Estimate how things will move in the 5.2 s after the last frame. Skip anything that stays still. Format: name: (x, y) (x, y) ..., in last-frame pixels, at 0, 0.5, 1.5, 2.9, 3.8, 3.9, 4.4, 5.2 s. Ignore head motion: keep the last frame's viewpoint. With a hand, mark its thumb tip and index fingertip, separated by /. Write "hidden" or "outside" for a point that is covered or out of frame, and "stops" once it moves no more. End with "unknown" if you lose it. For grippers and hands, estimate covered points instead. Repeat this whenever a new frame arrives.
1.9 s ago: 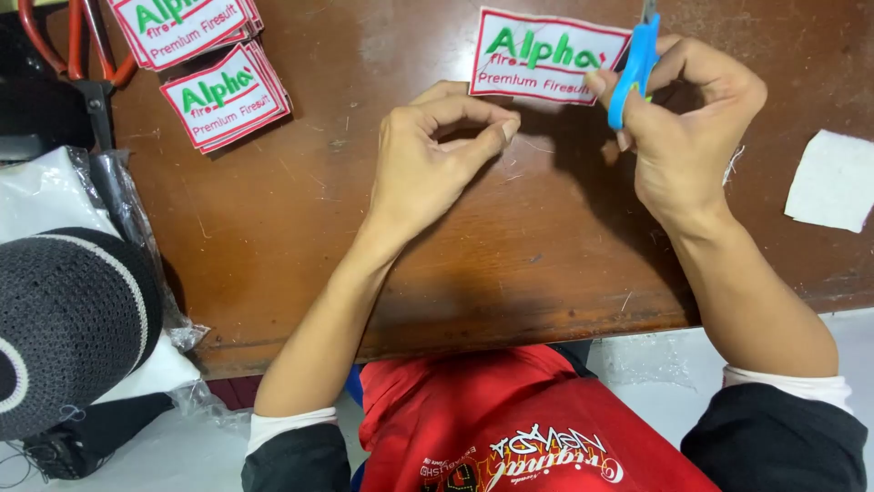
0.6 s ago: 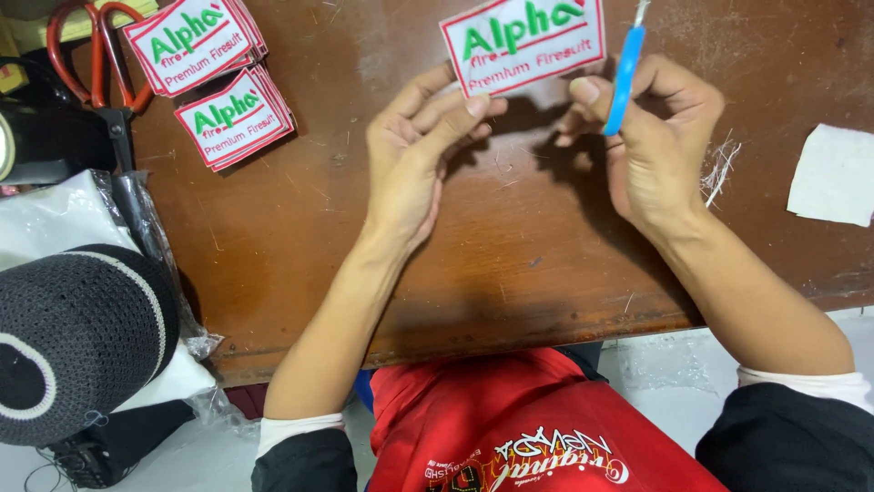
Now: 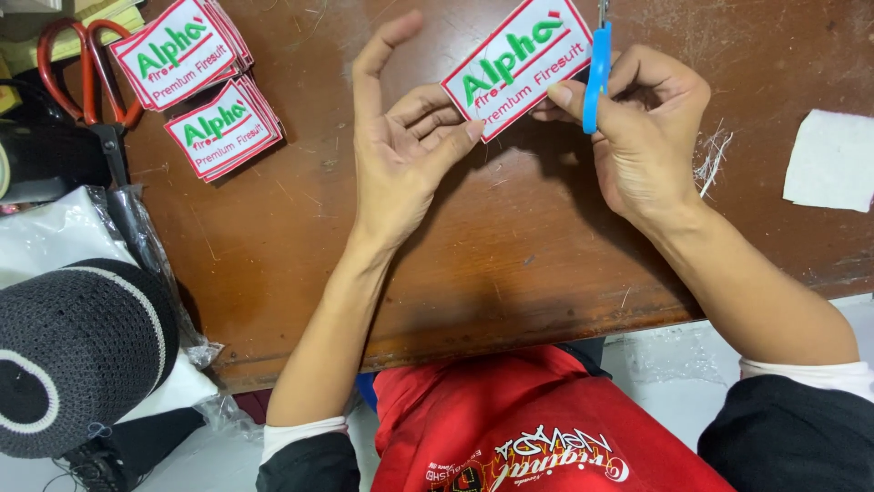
white Alpha embroidered patch with red border: (518, 64) (511, 48) (515, 67) (491, 82) (384, 58) (385, 59) (393, 62) (392, 64)
small blue-handled scissors: (601, 52) (611, 45) (580, 63) (548, 86) (506, 158) stops
left hand: (487, 129)/(409, 29) (492, 154)/(482, 82) (505, 138)/(500, 118) (509, 137)/(499, 130) (424, 98)/(415, 92) (425, 98)/(419, 92) stops
right hand: (551, 89)/(603, 114) (560, 87)/(595, 109) (532, 102)/(588, 128) (513, 127)/(562, 145) (505, 208)/(526, 214) (506, 208)/(521, 215) (506, 200)/(518, 212) (502, 199)/(526, 211)

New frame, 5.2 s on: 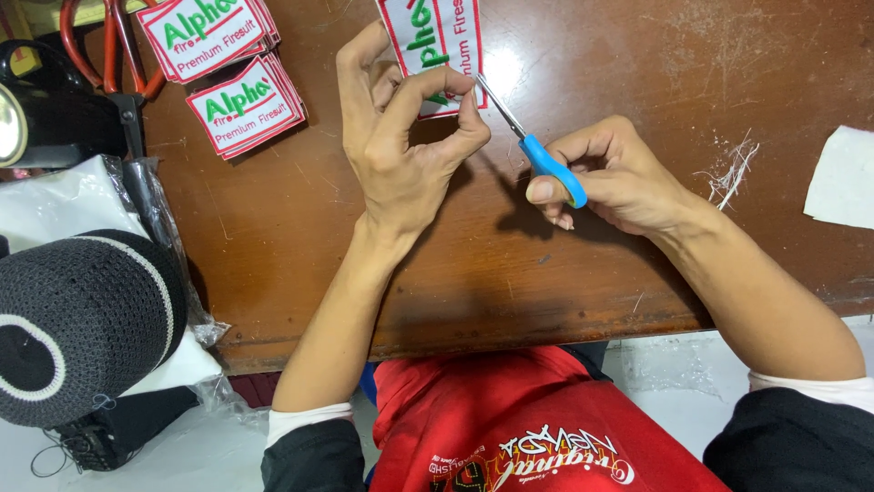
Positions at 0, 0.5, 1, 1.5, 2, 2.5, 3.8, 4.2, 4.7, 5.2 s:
white Alpha embroidered patch with red border: (434, 46) (432, 50) (419, 36) (431, 38) (431, 39) (429, 39) (573, 57) (530, 65) (486, 38) (521, 55)
small blue-handled scissors: (533, 148) (532, 152) (528, 165) (530, 150) (532, 146) (528, 147) (646, 44) (630, 54) (576, 105) (614, 80)
left hand: (464, 87)/(463, 81) (462, 86)/(461, 80) (456, 68)/(451, 59) (469, 76)/(465, 70) (472, 77)/(466, 71) (466, 78)/(460, 75) (518, 152)/(510, 88) (523, 121)/(513, 77) (491, 91)/(488, 56) (540, 118)/(527, 83)
right hand: (532, 193)/(554, 207) (527, 204)/(570, 211) (534, 212)/(546, 234) (536, 189)/(547, 224) (541, 183)/(548, 220) (527, 187)/(542, 213) (594, 69)/(644, 114) (578, 86)/(612, 127) (540, 145)/(571, 162) (567, 105)/(627, 142)

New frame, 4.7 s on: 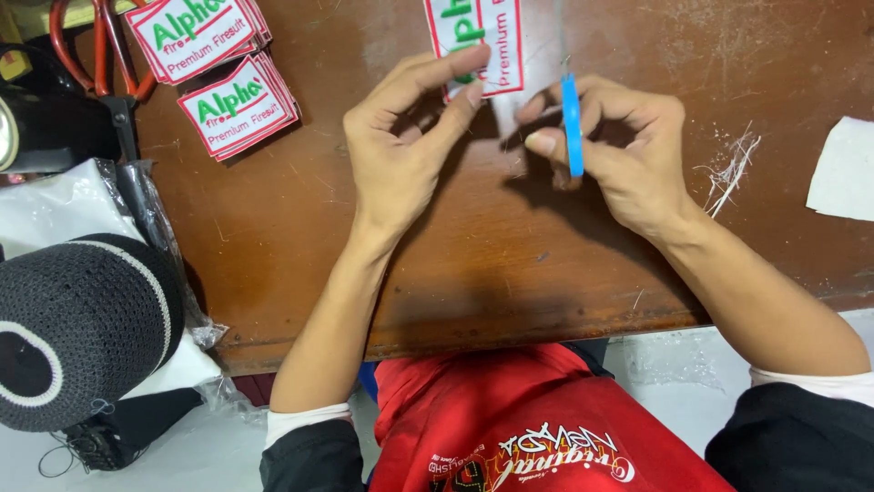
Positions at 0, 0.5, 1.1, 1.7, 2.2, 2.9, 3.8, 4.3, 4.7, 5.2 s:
white Alpha embroidered patch with red border: (475, 34) (512, 51) (503, 69) (497, 76) (505, 75) (512, 98) (507, 89) (509, 90) (512, 89) (502, 95)
small blue-handled scissors: (569, 101) (608, 76) (592, 89) (589, 87) (587, 89) (596, 75) (588, 86) (592, 84) (590, 85) (581, 90)
left hand: (482, 89)/(478, 53) (533, 115)/(518, 81) (527, 109)/(532, 105) (521, 120)/(519, 124) (530, 116)/(528, 120) (534, 115)/(534, 114) (532, 123)/(531, 122) (534, 123)/(534, 113) (532, 124)/(534, 118) (527, 122)/(526, 120)
right hand: (534, 143)/(566, 160) (561, 101)/(623, 139) (553, 119)/(606, 143) (557, 119)/(605, 143) (556, 125)/(601, 148) (554, 112)/(605, 139) (550, 119)/(603, 143) (552, 115)/(606, 139) (551, 114)/(603, 141) (554, 130)/(598, 147)

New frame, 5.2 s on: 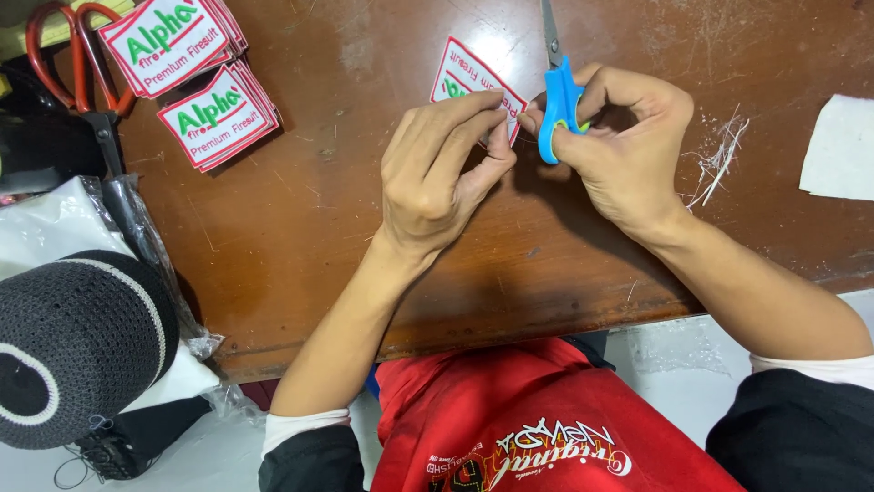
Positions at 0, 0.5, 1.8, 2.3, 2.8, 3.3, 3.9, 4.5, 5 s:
white Alpha embroidered patch with red border: (477, 92) (484, 88) (460, 126) (414, 101) (414, 102) (440, 110) (517, 62) (483, 99) (478, 109)
small blue-handled scissors: (559, 82) (572, 70) (559, 78) (506, 156) (506, 149) (558, 78) (619, 23) (566, 82) (552, 98)
left hand: (503, 118)/(501, 116) (492, 116)/(489, 115) (483, 126)/(480, 124) (430, 95)/(428, 91) (433, 96)/(427, 95) (457, 108)/(454, 102) (515, 142)/(511, 133) (511, 117)/(505, 106) (500, 120)/(498, 121)
right hand: (534, 125)/(579, 140) (533, 102)/(592, 130) (518, 120)/(579, 137) (508, 215)/(538, 217) (508, 203)/(551, 207) (517, 128)/(563, 135) (567, 58)/(628, 100) (530, 116)/(578, 139) (541, 139)/(569, 149)

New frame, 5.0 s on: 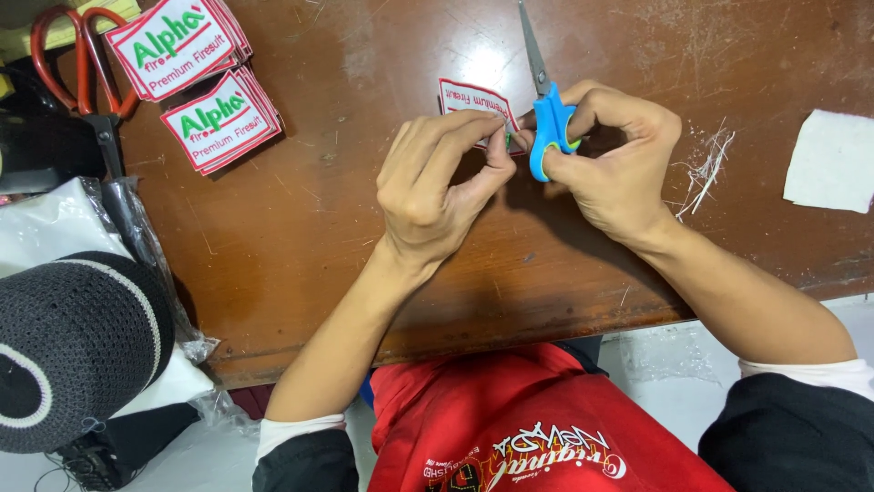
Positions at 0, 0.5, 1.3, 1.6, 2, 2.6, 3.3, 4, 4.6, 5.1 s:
white Alpha embroidered patch with red border: (478, 116) (478, 119) (476, 158) (434, 120) (430, 124) (430, 123) (465, 123) (501, 141) (500, 145) (494, 161)
small blue-handled scissors: (549, 107) (567, 83) (560, 84) (536, 120) (509, 154) (509, 152) (545, 119) (560, 90) (546, 101) (541, 104)
left hand: (500, 127)/(498, 127) (505, 130)/(453, 53) (503, 133)/(500, 114) (445, 87)/(436, 67) (444, 93)/(440, 74) (444, 90)/(439, 79) (445, 94)/(439, 77) (509, 121)/(509, 112) (509, 130)/(506, 124) (501, 138)/(501, 130)
right hand: (538, 146)/(564, 156) (531, 126)/(575, 147) (523, 124)/(584, 147) (515, 179)/(536, 188) (512, 203)/(516, 211) (512, 197)/(518, 208) (513, 168)/(518, 155) (549, 133)/(590, 139) (541, 145)/(574, 150) (542, 148)/(577, 150)

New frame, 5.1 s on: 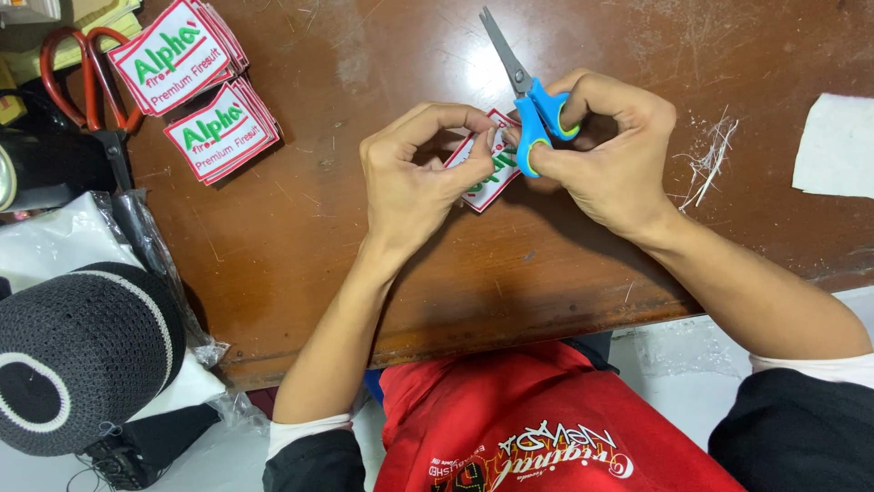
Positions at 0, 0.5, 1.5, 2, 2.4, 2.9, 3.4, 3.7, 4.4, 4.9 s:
white Alpha embroidered patch with red border: (485, 161) (445, 118) (447, 113) (446, 110) (447, 103) (508, 141) (506, 138) (503, 141) stops
small blue-handled scissors: (530, 101) (502, 165) (498, 154) (498, 153) (516, 148) (562, 94) (546, 121) (537, 125) (542, 115) (540, 113)
left hand: (490, 137)/(489, 130) (425, 105)/(418, 96) (428, 107)/(419, 98) (427, 109)/(418, 104) (425, 105)/(413, 103) (494, 149)/(487, 136) (493, 138)/(493, 133) (488, 139)/(491, 136) stops
right hand: (533, 146)/(568, 146) (504, 222)/(531, 230) (503, 201)/(523, 216) (502, 198)/(520, 210) (517, 201)/(546, 207) (524, 125)/(584, 142) (541, 140)/(580, 159) (534, 144)/(576, 163) (538, 146)/(577, 153) (535, 143)/(573, 152)

